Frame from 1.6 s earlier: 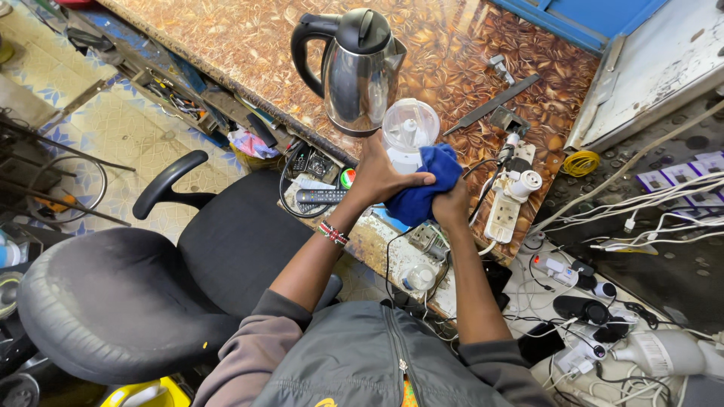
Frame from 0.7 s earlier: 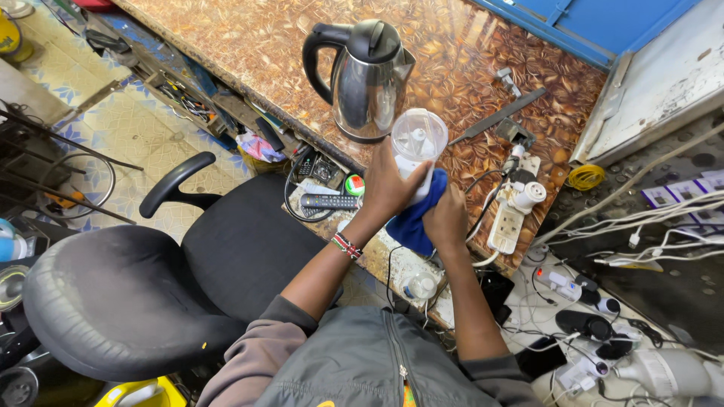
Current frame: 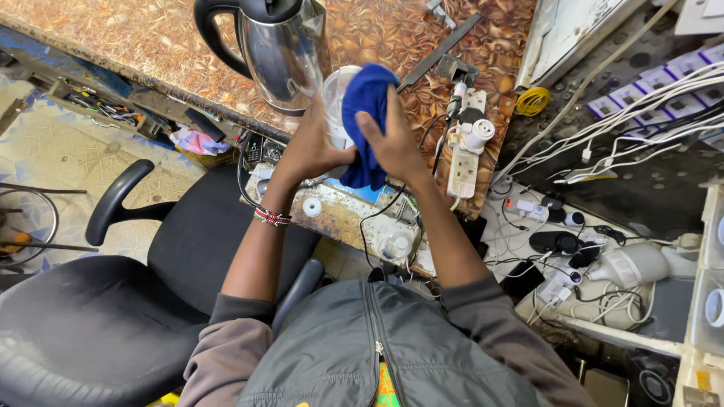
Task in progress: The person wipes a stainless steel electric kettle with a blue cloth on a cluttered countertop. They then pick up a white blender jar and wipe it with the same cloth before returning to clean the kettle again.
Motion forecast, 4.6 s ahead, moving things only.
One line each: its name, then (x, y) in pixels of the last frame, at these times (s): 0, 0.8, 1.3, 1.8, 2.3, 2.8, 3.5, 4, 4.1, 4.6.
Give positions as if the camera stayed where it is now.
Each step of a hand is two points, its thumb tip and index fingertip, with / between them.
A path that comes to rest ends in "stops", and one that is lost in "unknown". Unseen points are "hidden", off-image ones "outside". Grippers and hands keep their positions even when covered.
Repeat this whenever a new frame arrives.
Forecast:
blue cloth: (366, 119) (364, 147) (371, 165) (372, 166) (356, 186) (355, 197) (345, 158) (339, 140) (330, 139) (275, 138)
white blender with clear jar: (342, 109) (346, 106) (347, 105) (347, 108) (348, 109) (349, 109) (346, 91) (358, 95) (358, 95) (350, 115)
left hand: (368, 156)/(328, 81) (355, 154)/(325, 87) (356, 157)/(319, 90) (360, 150)/(320, 89) (358, 139)/(319, 90) (362, 136)/(319, 88) (321, 116)/(314, 100) (348, 153)/(332, 124) (341, 146)/(321, 124) (316, 110)/(314, 86)
right hand: (358, 119)/(388, 88) (373, 120)/(374, 113) (380, 157)/(366, 148) (380, 160)/(375, 158) (349, 194)/(365, 182) (367, 195)/(368, 177) (355, 130)/(357, 109) (337, 163)/(328, 117) (338, 175)/(331, 126) (341, 172)/(354, 128)

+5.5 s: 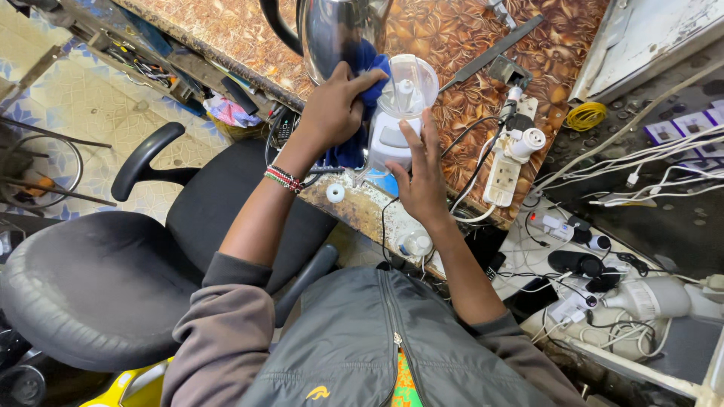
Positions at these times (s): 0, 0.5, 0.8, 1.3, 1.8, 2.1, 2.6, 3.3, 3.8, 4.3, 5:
blue cloth: (358, 107) (358, 130) (370, 143) (385, 172) (400, 133) (394, 135) (377, 136) (407, 164) (401, 179) (388, 172) (386, 129)
white blender with clear jar: (403, 111) (404, 110) (406, 106) (419, 107) (426, 102) (425, 105) (422, 103) (421, 103) (420, 104) stops
left hand: (362, 103)/(393, 73) (373, 148)/(379, 128) (382, 157)/(386, 140) (392, 158)/(394, 146) (392, 136)/(397, 111) (408, 146)/(404, 121) (393, 164)/(392, 138) (408, 180)/(413, 166) (417, 174)/(406, 175) (389, 151)/(390, 147) (401, 56)/(406, 54)
right hand: (385, 164)/(401, 126) (370, 160)/(437, 116) (392, 134)/(439, 105) (433, 119)/(455, 98) (435, 120)/(452, 102) (436, 119)/(455, 102) (437, 119)/(454, 102) (437, 119)/(454, 104) (439, 118)/(453, 105) stops

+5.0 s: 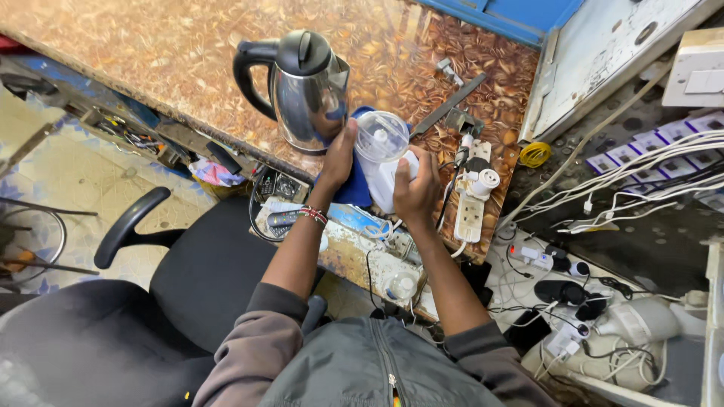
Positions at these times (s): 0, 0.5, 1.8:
blue cloth: (355, 175) (356, 172) (358, 214)
left hand: (361, 114)/(367, 111) (356, 153)/(349, 144) (367, 222)/(367, 215)
right hand: (403, 165)/(409, 153) (405, 167)/(408, 154) (404, 175)/(426, 155)

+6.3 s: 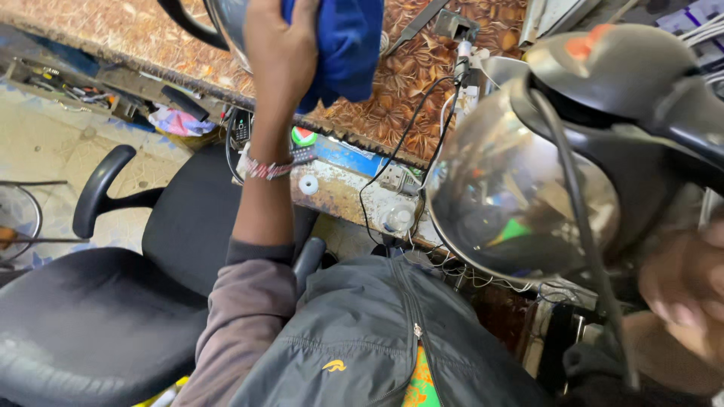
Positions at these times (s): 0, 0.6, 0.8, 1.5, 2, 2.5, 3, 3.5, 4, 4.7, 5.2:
blue cloth: (342, 47) (225, 263) (260, 245) (425, 186) (371, 54) (352, 43) (353, 42) (353, 42) (350, 29) (329, 19) (332, 22)
steel kettle with domed black lid and cord: (566, 164) (340, 91) (335, 73) (332, 67) (330, 67) (331, 78) (336, 73) (335, 72) (347, 71) (343, 70) (324, 63)
left hand: outside/(308, 6) (157, 262)/(169, 215) (212, 250)/(231, 197) (351, 147)/(353, 111) (350, 98)/(301, 16) (355, 78)/outside (350, 76)/(305, 10) (344, 71)/(309, 1) (359, 77)/(307, 23) (354, 78)/outside (346, 67)/(301, 2)
right hand: outside/(712, 243) (383, 127)/(383, 113) (374, 129)/(382, 107) (463, 182)/(450, 144) (327, 33)/outside (295, 24)/outside (293, 10)/outside outside (296, 36)/outside outside (344, 65)/outside

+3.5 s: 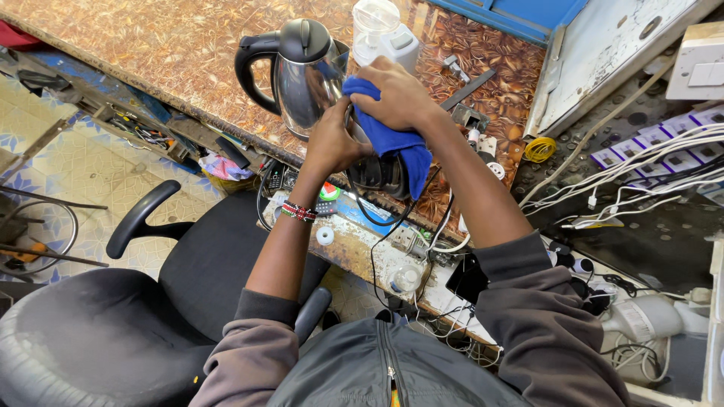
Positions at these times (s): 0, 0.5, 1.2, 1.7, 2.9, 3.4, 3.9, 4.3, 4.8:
blue cloth: (393, 132) (392, 124) (375, 114) (378, 118) (398, 129) (400, 168) (434, 183) (393, 147) (400, 194)
steel kettle with domed black lid and cord: (376, 153) (385, 153) (382, 152) (368, 145) (372, 130) (377, 132) (378, 132) (373, 129) (383, 132)
left hand: (382, 152)/(362, 100) (394, 158)/(357, 115) (390, 158)/(354, 98) stops
right hand: (352, 100)/(353, 84) (351, 126)/(346, 97) (348, 87)/(370, 88) (383, 148)/(387, 99) (394, 166)/(394, 130) (388, 196)/(415, 179) (442, 164)/(451, 148) (380, 159)/(411, 118) (394, 202)/(422, 185)

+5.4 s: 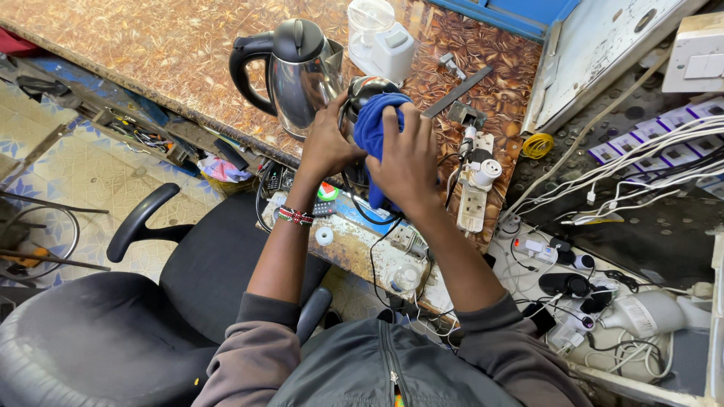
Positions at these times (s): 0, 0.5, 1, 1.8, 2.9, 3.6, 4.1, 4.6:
blue cloth: (378, 130) (383, 144) (392, 158) (395, 194) (386, 151) (389, 157) (390, 163) (375, 128)
steel kettle with domed black lid and cord: (364, 124) (364, 123) (366, 125) (379, 134) (370, 121) (374, 117) (372, 121) (352, 146)
left hand: (381, 153)/(350, 96) (377, 139)/(352, 96) (374, 112)/(348, 96) (393, 113)/(367, 79) (391, 110)/(368, 78) (390, 107)/(360, 77) (394, 106)/(367, 76) (385, 114)/(363, 74)
right hand: (379, 160)/(390, 115) (376, 145)/(409, 117) (390, 150)/(405, 140) (387, 195)/(422, 180) (381, 160)/(413, 119) (388, 176)/(423, 145) (389, 187)/(418, 163) (352, 136)/(381, 80)

